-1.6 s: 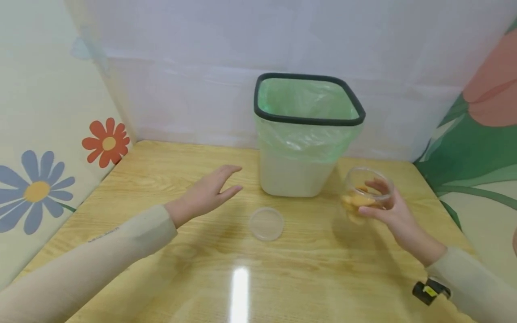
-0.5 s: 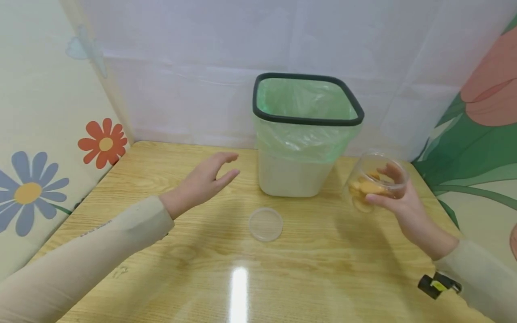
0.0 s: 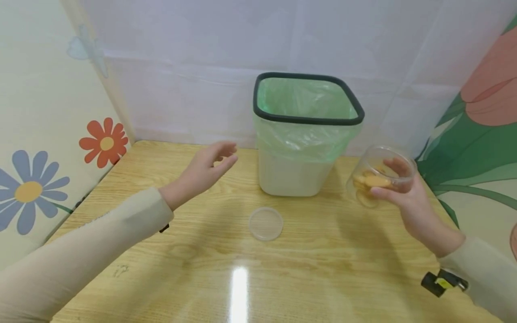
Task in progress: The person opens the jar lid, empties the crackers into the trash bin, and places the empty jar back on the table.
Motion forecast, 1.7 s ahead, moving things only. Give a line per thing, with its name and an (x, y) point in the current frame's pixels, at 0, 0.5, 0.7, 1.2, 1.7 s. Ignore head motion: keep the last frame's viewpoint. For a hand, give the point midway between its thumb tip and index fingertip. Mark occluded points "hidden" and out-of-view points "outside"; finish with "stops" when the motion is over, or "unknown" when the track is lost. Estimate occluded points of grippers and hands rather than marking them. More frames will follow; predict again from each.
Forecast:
clear plastic jar: (380, 177) (384, 171) (386, 170) (392, 164) (394, 158)
yellow crackers: (371, 185) (373, 179) (375, 178) (379, 172) (381, 167)
left hand: (228, 151) (231, 138) (231, 133) (231, 122) (234, 108)
right hand: (370, 171) (375, 166) (377, 164) (383, 159) (386, 153)

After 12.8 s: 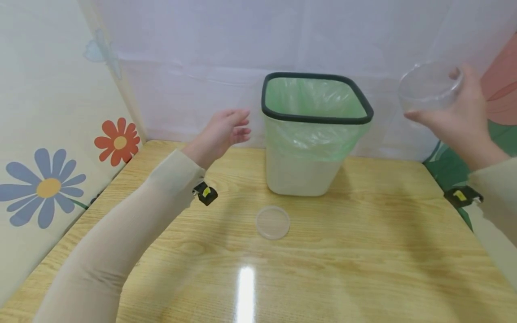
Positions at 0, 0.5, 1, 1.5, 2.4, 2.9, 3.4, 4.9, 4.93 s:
clear plastic jar: (429, 91) (433, 103) (434, 112) (432, 120) (429, 133) (424, 140) (417, 149) (396, 165) (396, 165)
left hand: (240, 112) (237, 118) (235, 123) (231, 127) (229, 136) (227, 140) (226, 144) (222, 154) (222, 155)
right hand: (420, 89) (423, 98) (423, 105) (419, 114) (416, 127) (412, 135) (405, 147) (386, 162) (385, 163)

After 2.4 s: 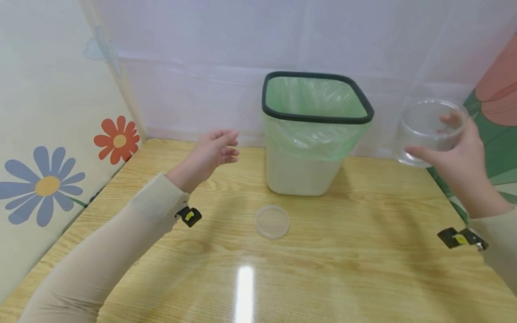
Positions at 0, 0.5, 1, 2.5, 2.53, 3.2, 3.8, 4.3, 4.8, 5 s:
clear plastic jar: (429, 133) (424, 140) (417, 149) (396, 165) (395, 165) (382, 175) (372, 185) (362, 196) (355, 203) (352, 206)
left hand: (229, 135) (227, 139) (226, 143) (222, 153) (222, 154) (220, 158) (219, 161) (217, 164) (215, 167) (215, 168)
right hand: (416, 127) (412, 135) (405, 147) (386, 162) (385, 162) (371, 174) (361, 185) (353, 196) (348, 203) (346, 204)

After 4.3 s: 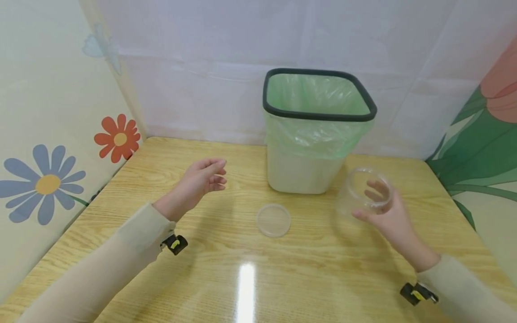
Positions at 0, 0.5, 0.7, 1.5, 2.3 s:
clear plastic jar: (364, 195) (357, 202) (355, 205) (349, 210) (341, 218)
left hand: (217, 162) (216, 165) (216, 167) (214, 173) (216, 176)
right hand: (355, 195) (350, 202) (348, 203) (342, 209) (335, 218)

